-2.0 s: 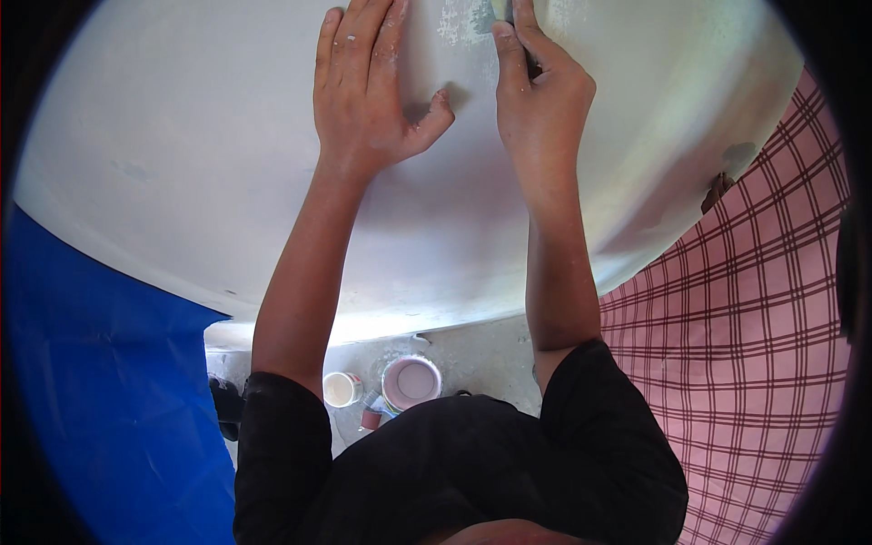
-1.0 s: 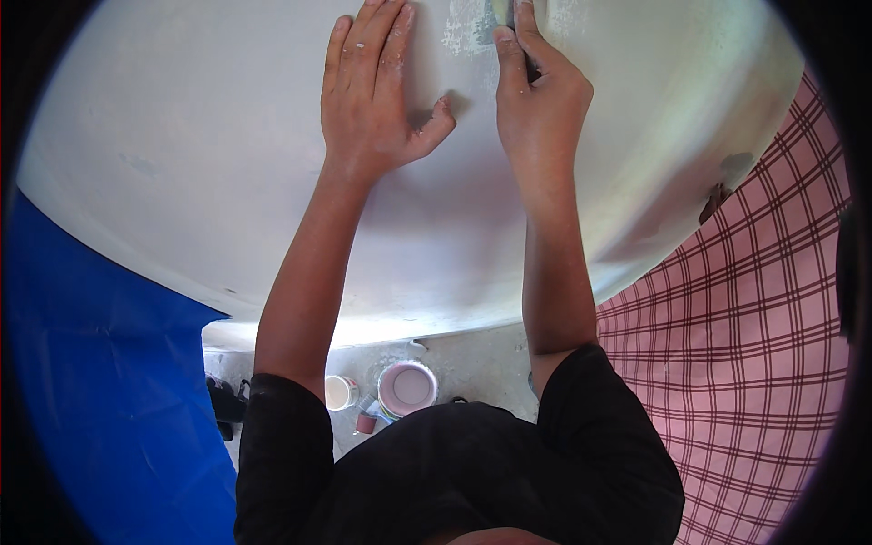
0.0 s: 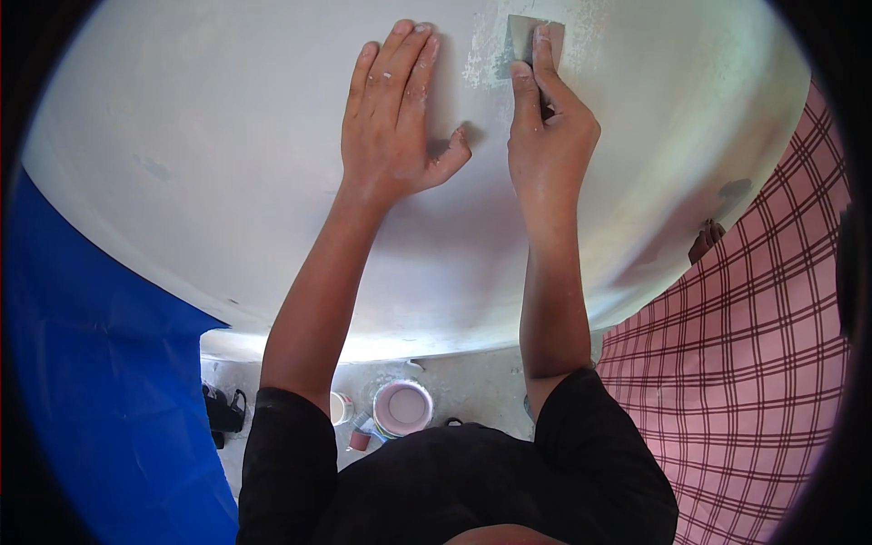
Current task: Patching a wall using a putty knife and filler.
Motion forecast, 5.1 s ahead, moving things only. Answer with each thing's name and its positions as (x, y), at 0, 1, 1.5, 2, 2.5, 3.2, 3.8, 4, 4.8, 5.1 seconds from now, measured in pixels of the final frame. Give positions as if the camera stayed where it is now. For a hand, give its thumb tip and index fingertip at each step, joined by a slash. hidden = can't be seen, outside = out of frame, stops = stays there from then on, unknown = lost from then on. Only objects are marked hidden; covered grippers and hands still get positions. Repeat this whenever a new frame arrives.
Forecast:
metal putty knife: (537, 57) (574, 65) (578, 64) (608, 68) (644, 66) (615, 53) (636, 110) (637, 109) (612, 81) (615, 82)
left hand: (455, 120)/(437, 39) (509, 94)/(478, 35) (519, 99)/(487, 29) (552, 108)/(530, 22) (558, 102)/(543, 21) (546, 95)/(565, 34) (584, 105)/(611, 48) (579, 111)/(604, 49) (547, 100)/(549, 21) (547, 103)/(552, 25)
right hand: (518, 71)/(532, 42) (563, 82)/(579, 52) (570, 77)/(582, 50) (602, 78)/(607, 58) (640, 76)/(650, 46) (608, 57)/(616, 37) (622, 118)/(638, 88) (618, 120)/(640, 88) (589, 96)/(613, 60) (592, 95)/(614, 61)

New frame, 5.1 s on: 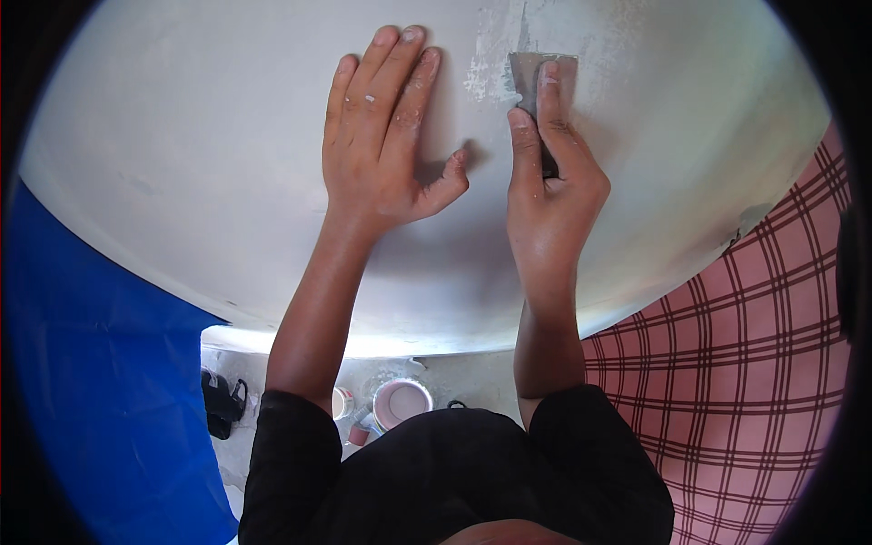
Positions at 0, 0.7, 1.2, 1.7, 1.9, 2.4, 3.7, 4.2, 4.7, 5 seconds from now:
metal putty knife: (542, 101) (502, 88) (452, 95) (442, 86) (451, 96) (470, 96) (422, 79) (371, 98) (367, 103) (360, 110)
left hand: (455, 141)/(435, 53) (433, 135)/(408, 53) (383, 151)/(346, 73) unknown
right hand: (515, 121)/(537, 73) (481, 107)/(499, 67) (433, 127)/(444, 74) (425, 112)/(437, 60) (430, 119)/(446, 69) (445, 116)/(461, 63) (404, 103)/(410, 51) (353, 119)/(361, 64) (352, 120)/(357, 64) (346, 131)/(349, 83)

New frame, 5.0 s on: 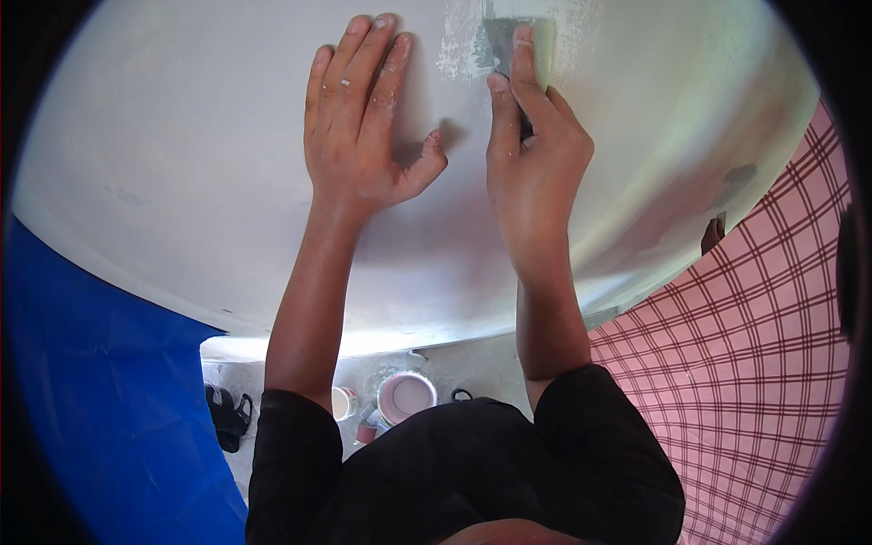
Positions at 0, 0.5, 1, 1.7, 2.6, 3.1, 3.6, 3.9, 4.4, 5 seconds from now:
metal putty knife: (519, 65) (525, 61) (516, 72) (558, 74) (580, 63) (630, 140) (594, 121) (586, 129) (567, 131) (559, 123)
right hand: (495, 81)/(513, 37) (504, 77)/(519, 34) (494, 89)/(512, 39) (537, 88)/(555, 41) (563, 73)/(577, 38) (618, 158)/(644, 119) (580, 147)/(601, 104) (573, 153)/(595, 109) (553, 158)/(579, 101) (544, 140)/(569, 91)

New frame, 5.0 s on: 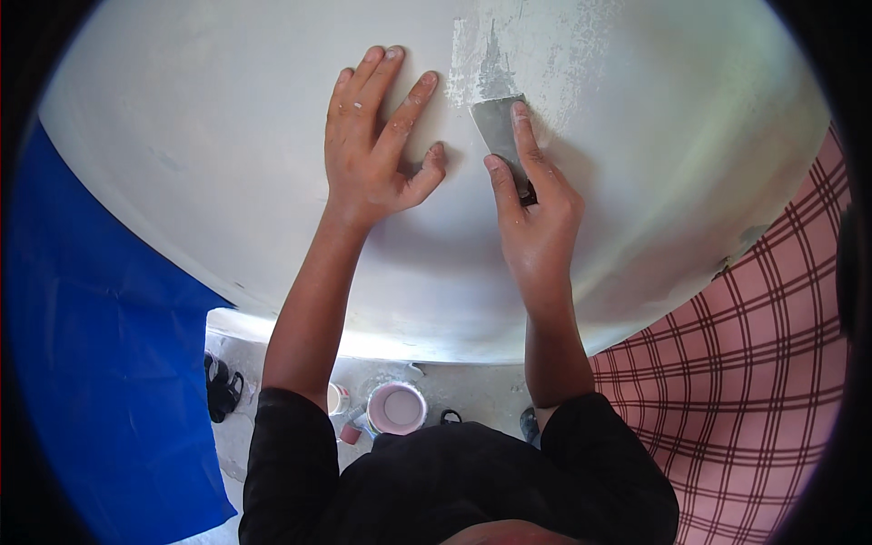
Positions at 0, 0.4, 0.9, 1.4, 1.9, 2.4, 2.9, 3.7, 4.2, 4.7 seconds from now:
metal putty knife: (507, 143) (525, 136) (528, 143) (535, 133) (535, 145) (543, 142) (570, 138) (592, 142) (546, 140) (503, 143)
left hand: (433, 139)/(437, 80) (456, 147)/(470, 88) (458, 150)/(470, 87) (456, 155)/(466, 91) unknown
right hand: (493, 161)/(517, 111) (506, 149)/(541, 103) (509, 158)/(544, 117) (511, 153)/(536, 99) (510, 160)/(529, 116) (518, 159)/(538, 112) (546, 154)/(566, 110) (574, 152)/(593, 118) (528, 151)/(544, 112) (483, 165)/(504, 121)

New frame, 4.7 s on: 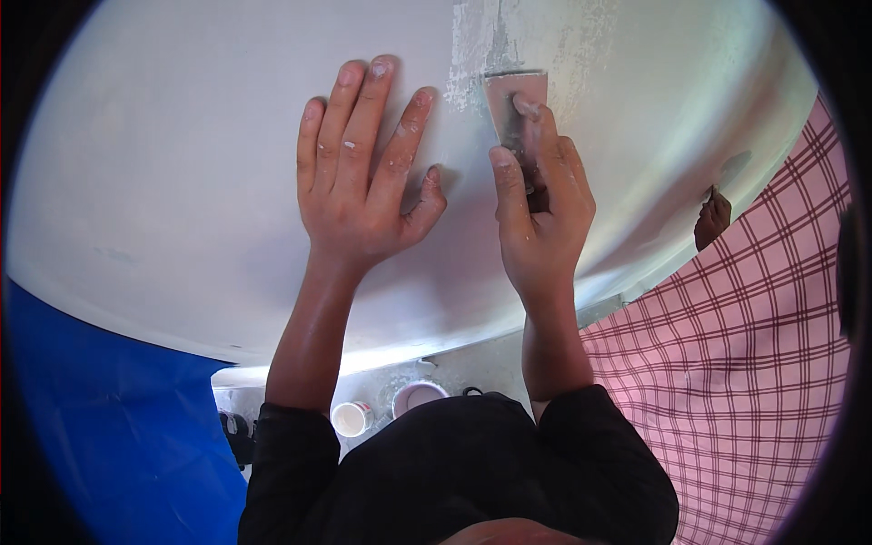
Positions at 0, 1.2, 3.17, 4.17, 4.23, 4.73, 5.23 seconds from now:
metal putty knife: (522, 129) (489, 163) (588, 132) (580, 117) (576, 114) (563, 108) (546, 100)
left hand: (419, 162)/(425, 96) (391, 189)/(397, 118) (503, 164)/(524, 94) unknown
right hand: (499, 159)/(520, 103) (451, 197)/(483, 199) (579, 126)/(604, 143) (572, 105)/(596, 129) (568, 104)/(594, 122) (559, 99)/(583, 107) (541, 91)/(569, 99)

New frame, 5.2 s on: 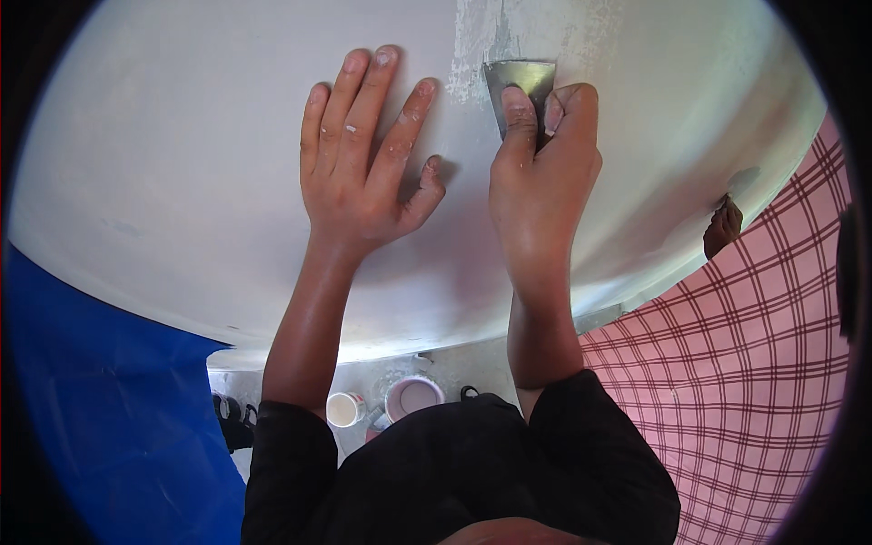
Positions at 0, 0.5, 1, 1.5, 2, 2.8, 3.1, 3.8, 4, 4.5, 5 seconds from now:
metal putty knife: (520, 108) (520, 95) (518, 87) (511, 82) (497, 78) (504, 83) (528, 88) (552, 69) (565, 73) (576, 66) (575, 89)
right hand: (515, 98)/(545, 106) (513, 90)/(541, 98) (509, 79)/(543, 95) (503, 69)/(532, 86) (492, 81)/(518, 85) (511, 93)/(528, 88) (526, 92)/(548, 90) (547, 62)/(567, 73) (564, 73)/(580, 75) (576, 66)/(591, 68) (572, 86)/(588, 92)

